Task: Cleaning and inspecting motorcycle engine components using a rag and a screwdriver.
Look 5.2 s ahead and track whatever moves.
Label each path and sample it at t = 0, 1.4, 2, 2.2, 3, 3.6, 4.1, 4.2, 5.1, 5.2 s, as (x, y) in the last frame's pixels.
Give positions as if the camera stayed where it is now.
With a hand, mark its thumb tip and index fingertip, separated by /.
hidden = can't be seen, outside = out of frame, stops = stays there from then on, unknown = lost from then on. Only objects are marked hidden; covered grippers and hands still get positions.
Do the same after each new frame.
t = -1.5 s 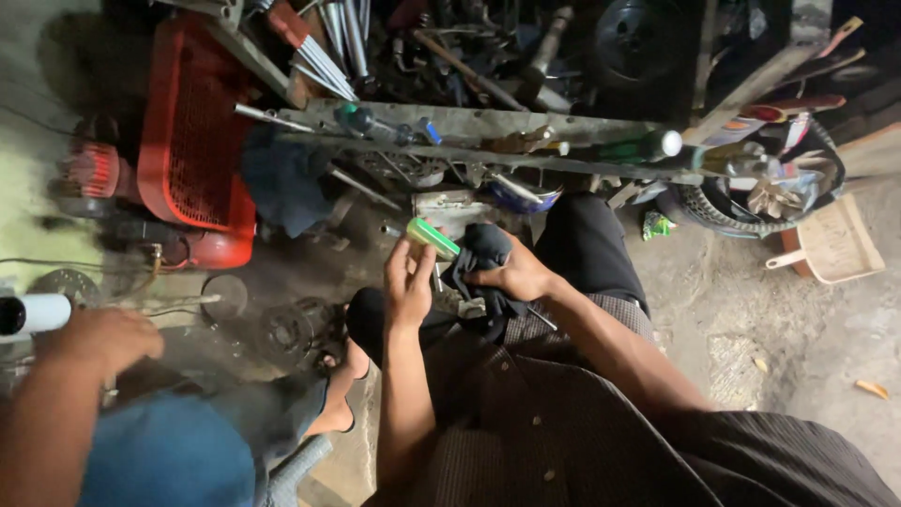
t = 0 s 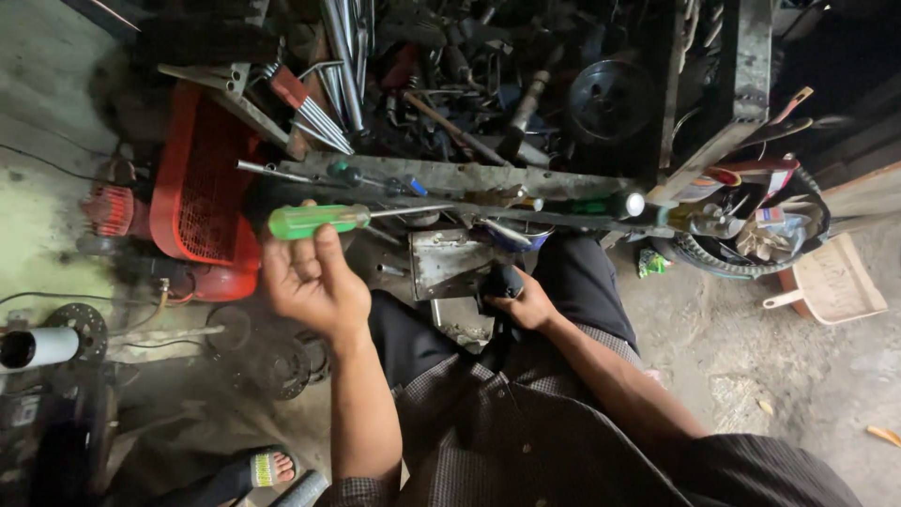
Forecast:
green-handled screwdriver: (338, 218) (439, 179) stops
clear amber-handled screwdriver: (496, 197) (496, 197) (496, 197) (496, 197) (395, 218) (435, 276) (415, 276) (414, 275) (400, 275) (404, 277)
dark rag: (500, 286) (504, 273) (506, 273) (504, 273) (507, 276) (493, 280) (452, 312) (448, 312) (439, 300) (444, 304)
left hand: (323, 229)/(289, 211) (455, 195)/(426, 163) (530, 215)/(520, 169) (507, 213)/(503, 171) (404, 223)/(386, 196) (428, 282)/(423, 266) (419, 284)/(414, 279) (416, 280)/(413, 276) (412, 272)/(407, 275) (419, 279)/(414, 278)
right hand: (492, 300)/(489, 278) (493, 284)/(497, 265) (494, 285)/(496, 261) (494, 287)/(497, 263) (510, 272)/(491, 275) (514, 231)/(471, 241) (435, 307)/(431, 274) (430, 313)/(429, 275) (437, 302)/(428, 263) (435, 306)/(430, 265)

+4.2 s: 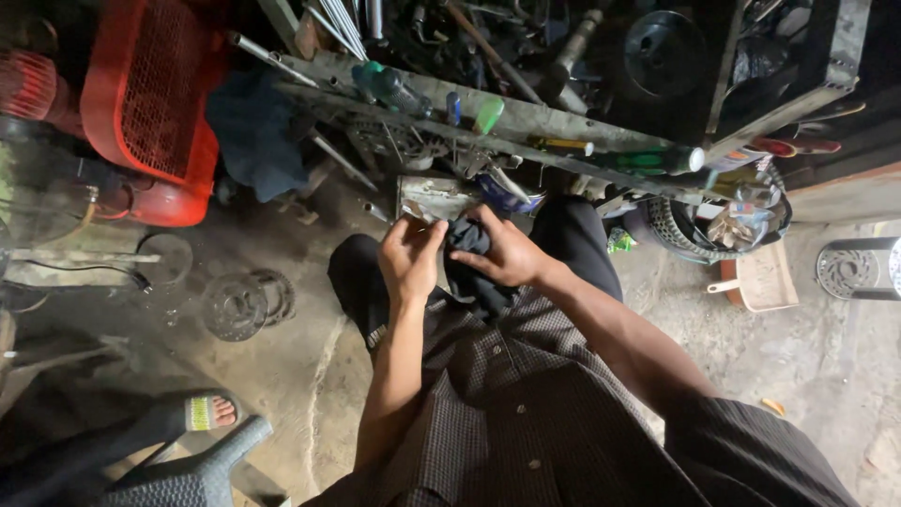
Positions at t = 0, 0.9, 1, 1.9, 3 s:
clear amber-handled screwdriver: (425, 221) (404, 220) (410, 223) (410, 203) (368, 226)
dark rag: (474, 262) (461, 249) (470, 253) (466, 244) (496, 253)
left hand: (440, 224)/(435, 219) (432, 216)/(422, 219) (440, 224)/(431, 223) (425, 199)/(425, 203) (366, 215)/(373, 216)
right hand: (455, 260)/(458, 220) (457, 251)/(456, 208) (459, 254)/(461, 209) (467, 252)/(467, 224) (489, 268)/(489, 227)

